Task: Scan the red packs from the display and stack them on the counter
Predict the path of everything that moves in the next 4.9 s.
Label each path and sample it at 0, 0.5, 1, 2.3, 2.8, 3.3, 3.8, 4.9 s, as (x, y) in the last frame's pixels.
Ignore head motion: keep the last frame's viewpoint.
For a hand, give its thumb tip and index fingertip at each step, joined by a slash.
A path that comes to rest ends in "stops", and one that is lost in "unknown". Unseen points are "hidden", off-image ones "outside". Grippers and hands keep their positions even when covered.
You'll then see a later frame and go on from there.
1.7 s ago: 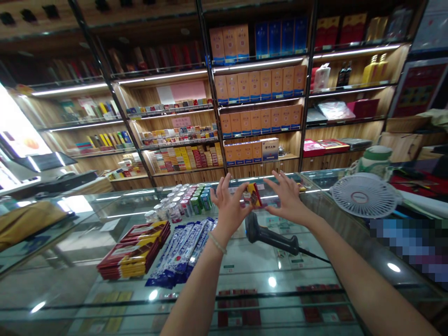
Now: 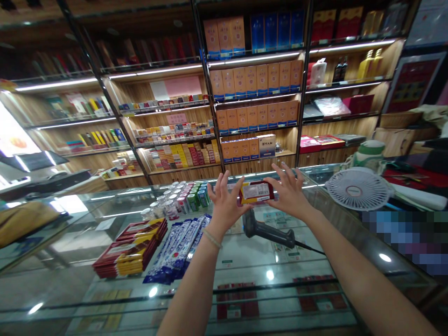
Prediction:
red and yellow snack pack: (256, 192) (253, 193) (246, 188) stops
dark gray barcode scanner: (266, 232) (266, 232) (266, 232) (263, 218) (268, 213) (267, 213) (263, 218) (261, 230)
left hand: (250, 207)/(243, 179) (246, 205)/(242, 184) (239, 200)/(234, 182) (235, 197)/(230, 182) stops
right hand: (266, 199)/(265, 182) (263, 200)/(262, 182) (259, 198)/(259, 176) (264, 226)/(263, 214) (266, 225)/(267, 212) (268, 224)/(268, 213) (264, 227)/(266, 215) (255, 240)/(260, 225)

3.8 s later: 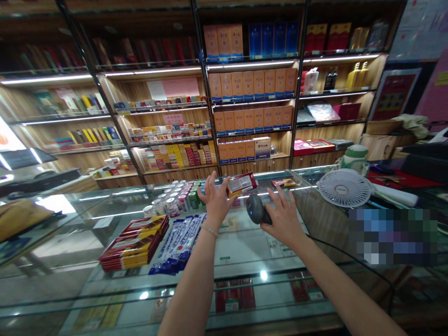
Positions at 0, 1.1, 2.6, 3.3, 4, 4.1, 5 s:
red and yellow snack pack: (242, 185) (243, 185) (249, 186) (254, 192) (249, 193) (249, 193) (253, 190)
dark gray barcode scanner: (261, 213) (260, 224) (266, 229) stops
left hand: (235, 194)/(229, 179) (235, 195)/(230, 180) (246, 198)/(240, 179) (248, 199)/(246, 181) (257, 203)/(249, 184) (257, 203)/(249, 184) (242, 200)/(239, 181)
right hand: (262, 221)/(264, 211) (254, 234)/(258, 220) (260, 186)/(262, 191) (258, 199)/(256, 179) (258, 201)/(257, 184) (258, 200)/(257, 184) (266, 196)/(264, 182)

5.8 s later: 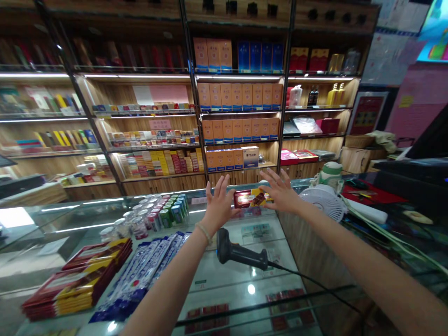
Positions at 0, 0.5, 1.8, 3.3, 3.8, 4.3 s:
red and yellow snack pack: (250, 198) (265, 189) (264, 193) (264, 202) stops
left hand: (238, 209)/(235, 193) (257, 197)/(252, 184) (262, 200)/(254, 193) (252, 198)/(249, 184) (233, 204)/(231, 192) (213, 220)/(212, 207)
right hand: (263, 204)/(259, 190) (276, 194)/(273, 182) (274, 199)/(271, 190) (263, 199)/(260, 188) (243, 206)/(242, 198) (226, 224)/(227, 214)

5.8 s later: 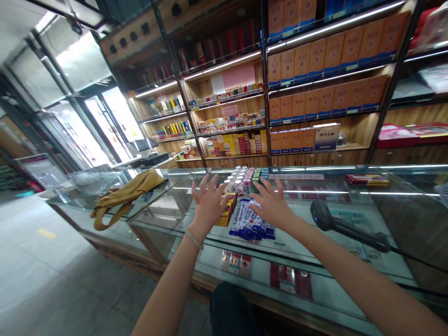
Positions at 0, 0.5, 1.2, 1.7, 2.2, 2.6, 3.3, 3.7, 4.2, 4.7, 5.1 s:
red and yellow snack pack: (223, 211) (223, 211) (223, 211) (213, 213) (215, 210) (223, 199) (268, 180) (299, 172) (322, 168) (329, 171) (331, 171)
left hand: (229, 194)/(228, 185) (208, 204)/(207, 195) (207, 220)/(209, 205) (205, 222)/(207, 204) (205, 224)/(206, 206) (215, 211)/(211, 192) (260, 191)/(252, 173) (290, 184)/(283, 166) (311, 178)/(305, 162) (317, 178)/(311, 162) (316, 180)/(315, 158)
right hand: (249, 204)/(250, 197) (234, 212)/(236, 200) (223, 221)/(227, 206) (221, 221)/(228, 207) (223, 223)/(226, 206) (236, 209)/(235, 189) (283, 189)/(280, 172) (315, 183)/(314, 164) (339, 177)/(337, 160) (344, 178)/(343, 162) (345, 181)/(345, 164)

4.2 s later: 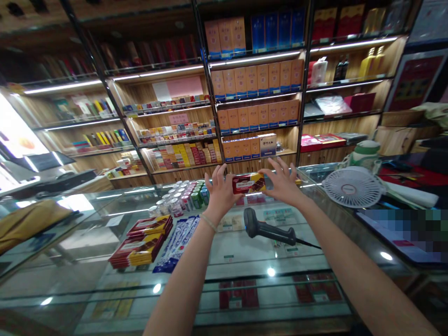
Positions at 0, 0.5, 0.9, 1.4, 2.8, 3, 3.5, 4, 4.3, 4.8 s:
red and yellow snack pack: (249, 183) (256, 184) (256, 184) (254, 190) (257, 191) (256, 190) (257, 188) (257, 189) (255, 189) (250, 187)
left hand: (242, 193)/(235, 178) (248, 191)/(242, 177) (247, 194)/(243, 173) (252, 200)/(252, 181) (261, 202)/(255, 184) (261, 201)/(251, 182) (254, 197)/(240, 172) (249, 199)/(246, 181) (246, 200)/(243, 182) (243, 198)/(239, 181)
right hand: (263, 188)/(260, 173) (269, 189)/(266, 175) (268, 192)/(266, 177) (262, 199)/(259, 183) (261, 202)/(259, 182) (262, 199)/(261, 181) (266, 196)/(267, 180) (268, 196)/(266, 180) (265, 195)/(263, 179) (264, 201)/(260, 186)

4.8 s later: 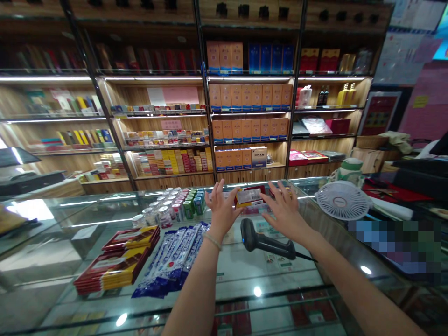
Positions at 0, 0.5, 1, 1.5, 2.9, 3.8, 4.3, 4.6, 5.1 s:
dark gray barcode scanner: (265, 244) (261, 240) (259, 239) (265, 226) (268, 223) (263, 236) (268, 241) stops
right hand: (264, 211)/(260, 195) (259, 248)/(257, 226) (259, 247)/(257, 234) (267, 237)/(263, 224) (269, 233)/(269, 226) (265, 244)/(263, 232) (260, 233)/(259, 218) (260, 201)/(261, 196) (260, 204)/(259, 197)

